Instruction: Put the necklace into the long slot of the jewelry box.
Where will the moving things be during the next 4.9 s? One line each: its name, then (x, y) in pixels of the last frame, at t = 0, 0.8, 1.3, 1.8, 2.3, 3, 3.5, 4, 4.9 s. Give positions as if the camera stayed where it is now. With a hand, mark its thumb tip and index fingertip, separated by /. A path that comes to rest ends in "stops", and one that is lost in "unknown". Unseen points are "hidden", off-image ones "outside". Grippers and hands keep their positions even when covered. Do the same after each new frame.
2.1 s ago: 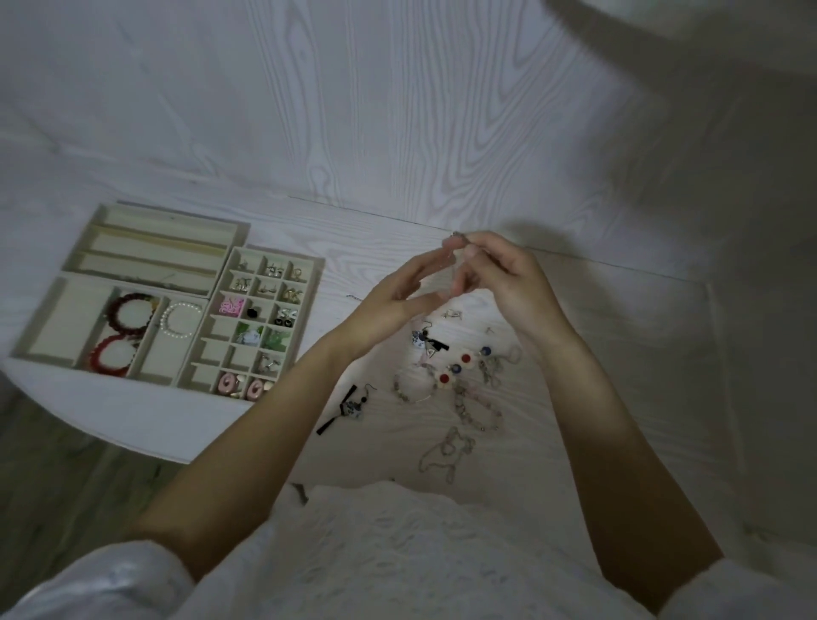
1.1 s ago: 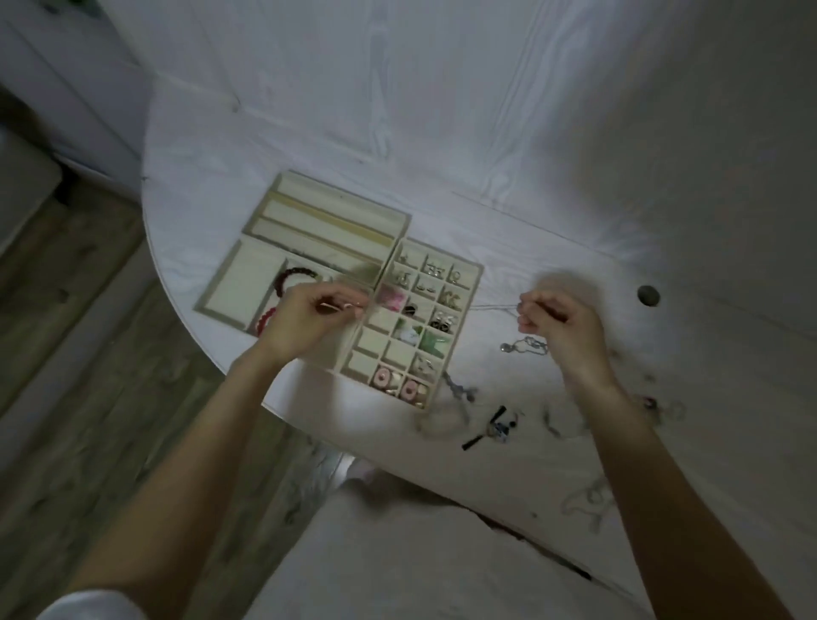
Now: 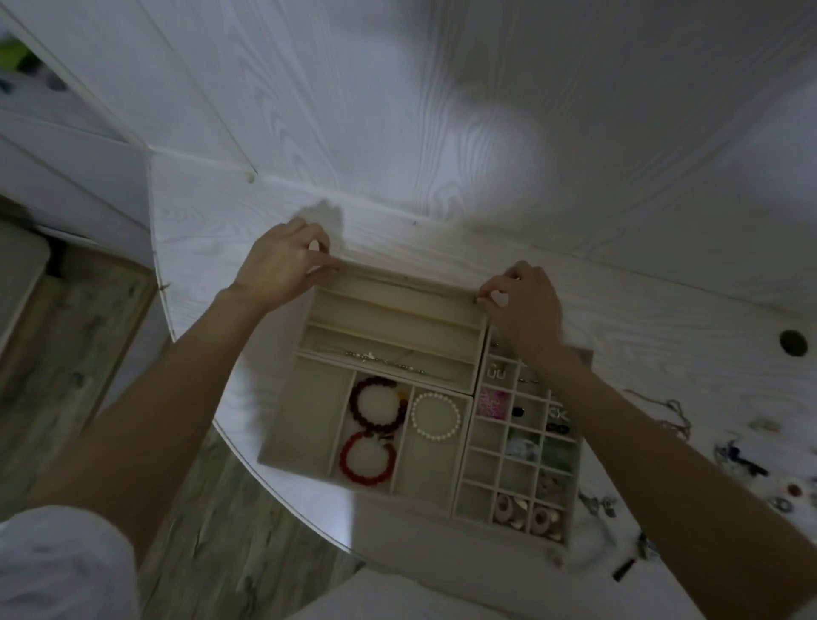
dark silver chain necklace: (664, 415) (664, 415) (664, 415) (664, 415) (664, 415) (684, 414) (679, 429) (688, 432) (405, 309)
left hand: (331, 272)/(333, 267) (331, 279)/(336, 270) (331, 279)/(331, 271) (333, 271)/(329, 269) (575, 374)/(571, 370) (650, 428)/(636, 422) (648, 421)/(642, 414) (651, 415)/(639, 412) (313, 291)/(314, 285)
right hand: (483, 297)/(483, 298) (489, 311)/(485, 315) (492, 327)/(486, 325) (486, 319)/(484, 319) (709, 431)/(700, 421) (736, 438)/(733, 424) (699, 429)/(690, 426) (709, 441)/(695, 441) (489, 317)/(486, 318)

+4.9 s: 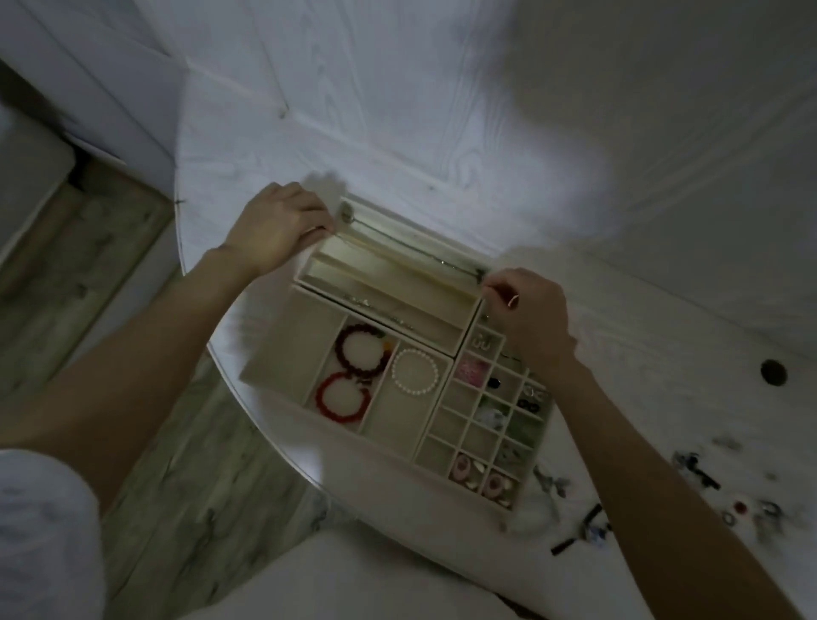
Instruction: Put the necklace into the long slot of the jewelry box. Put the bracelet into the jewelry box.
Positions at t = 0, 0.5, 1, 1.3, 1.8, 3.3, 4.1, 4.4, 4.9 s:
dark silver chain necklace: (406, 262) (407, 260) (415, 246) (406, 252) stops
silver bracelet with beads: hidden hidden hidden hidden hidden hidden (681, 521) (695, 532) (594, 519)
left hand: (321, 230)/(323, 225) (338, 221)/(341, 220) (338, 220)/(344, 216) (337, 230)/(344, 223) (339, 230)/(344, 224) (444, 296)/(446, 292) (658, 522)/(647, 498) (686, 512)/(670, 499) (564, 517)/(575, 495)
right hand: (485, 285)/(482, 286) (473, 272)/(470, 276) (495, 265)/(494, 267) (471, 272)/(464, 273) (467, 278)/(465, 280) (568, 344)/(562, 332) (737, 526)/(735, 507) (718, 526)/(711, 520) (612, 497)/(605, 493)

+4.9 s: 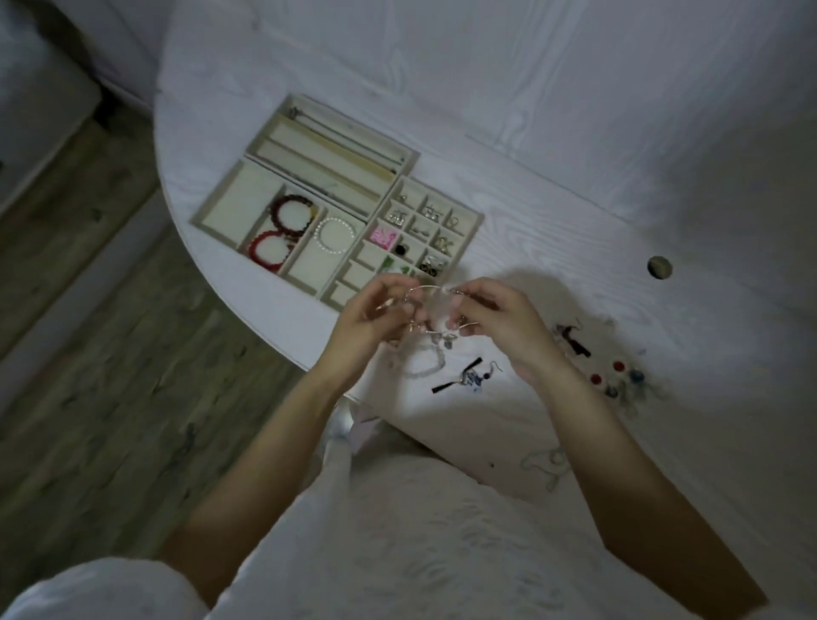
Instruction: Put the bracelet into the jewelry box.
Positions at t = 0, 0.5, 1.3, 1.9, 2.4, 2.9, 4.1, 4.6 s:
silver bracelet with beads: (431, 309) (317, 259) (322, 268) (316, 268) stops
pale jade-colored bead bracelet: (417, 358) (417, 358) (417, 358) (417, 358) (417, 358) (417, 358) (350, 287) (238, 208)
left hand: (411, 310)/(417, 287) (291, 269)/(300, 240) (296, 269)/(304, 263) (289, 272)/(296, 271) (298, 278)/(304, 279) (311, 290)/(314, 282) (335, 290)/(338, 282) (219, 211)/(213, 186)
right hand: (454, 301)/(449, 298) (330, 247)/(330, 245) (310, 287)/(319, 290) (309, 270)/(321, 270) (314, 257)/(333, 253) (365, 269)/(375, 270) (360, 282)/(362, 274) (250, 195)/(249, 183)

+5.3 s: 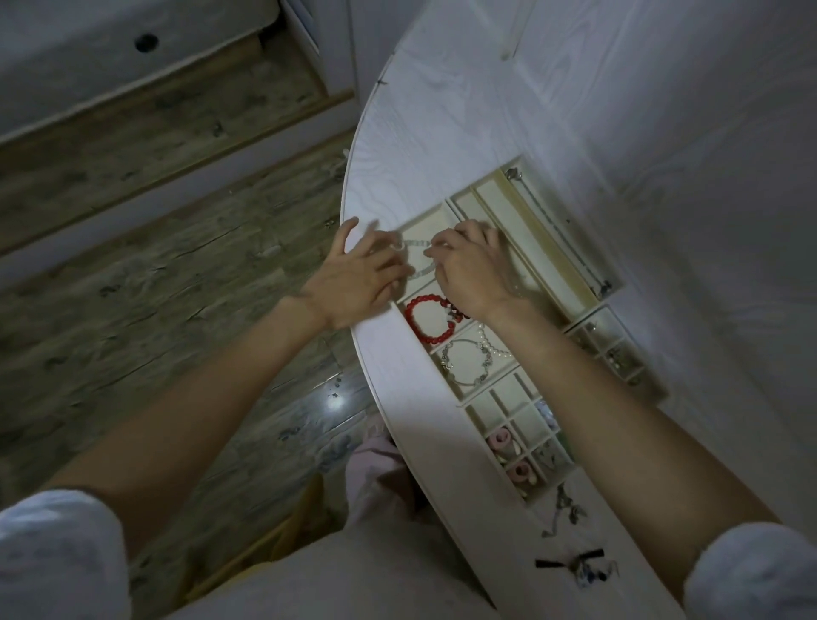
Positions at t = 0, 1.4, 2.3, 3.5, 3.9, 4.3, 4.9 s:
pink crystal charm bracelet: hidden hidden outside (471, 293) (444, 234) (445, 236) (449, 239)
left hand: (396, 284)/(406, 272) (668, 574)/(675, 555) outside (448, 282)/(446, 280) (412, 201)/(420, 193) (416, 238)/(420, 233) (429, 258)/(443, 243)
right hand: (433, 257)/(424, 244) outside/(739, 605) outside (501, 307)/(497, 300) (479, 234)/(472, 230) (438, 262)/(449, 258) (451, 261)/(451, 248)

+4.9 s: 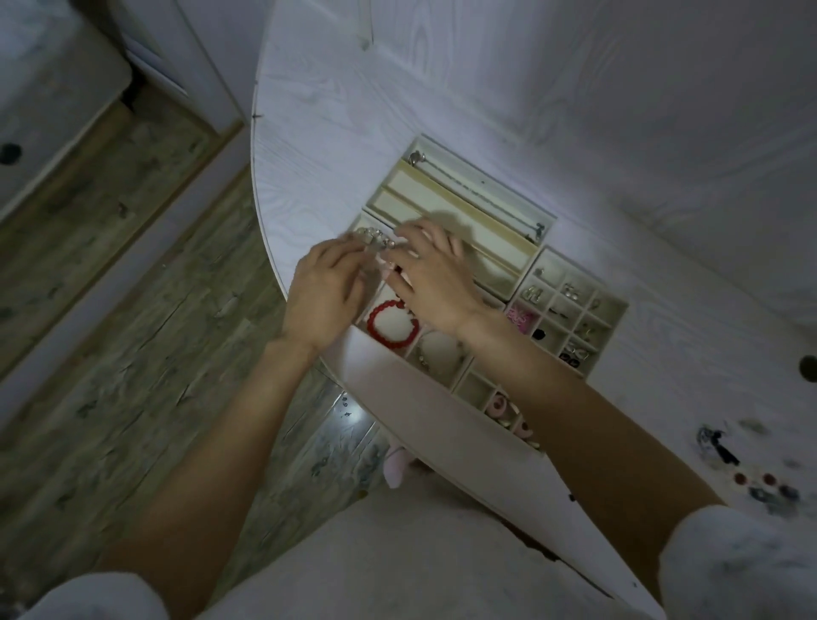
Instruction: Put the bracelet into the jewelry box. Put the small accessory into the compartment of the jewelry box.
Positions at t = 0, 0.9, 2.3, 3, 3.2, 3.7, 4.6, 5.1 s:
red and blue flower clip: (748, 486) hidden (515, 403) (479, 392) (479, 392) (477, 390) (483, 391) (483, 391)
left hand: (364, 272)/(373, 251) (547, 408)/(557, 386) (502, 402)/(498, 397) (456, 405)/(462, 383) (456, 406)/(463, 377) (468, 390)/(464, 380) (502, 421)/(491, 405) (527, 433)/(522, 425)
right hand: (385, 267)/(382, 253) (715, 465)/(711, 440) (528, 414)/(524, 401) (501, 398)/(499, 386) (476, 389)/(488, 376) (483, 386)/(482, 382) (675, 440)/(667, 425) (673, 467)/(671, 458)

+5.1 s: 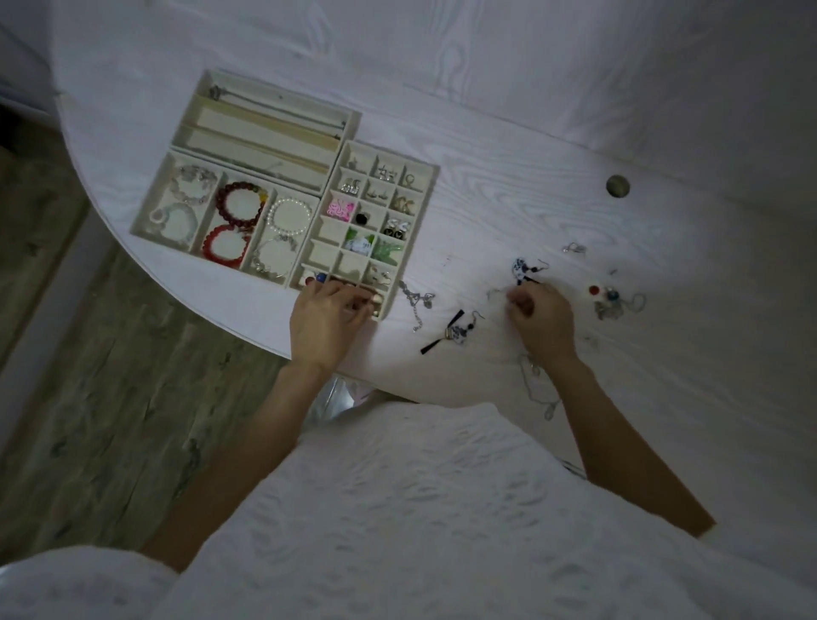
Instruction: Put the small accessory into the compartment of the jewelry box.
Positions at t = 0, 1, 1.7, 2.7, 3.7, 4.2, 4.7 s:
red and blue flower clip: (603, 293) (424, 301) (312, 278) stops
blue-white earring with black tassels: (452, 332) (452, 332) (452, 332) (452, 332) (452, 332) (455, 331) (415, 292)
left hand: (365, 305)/(362, 301) (412, 300)/(414, 315) (293, 275)/(298, 267) (285, 292)/(300, 270) (358, 297)/(361, 275) (431, 346)/(431, 340) (406, 297)/(410, 301)
right hand: (511, 304)/(510, 298) (434, 304)/(430, 296) (324, 282)/(323, 269) (320, 288)/(320, 282) (437, 299)/(429, 290) (481, 331)/(484, 332) (434, 271)/(434, 270)

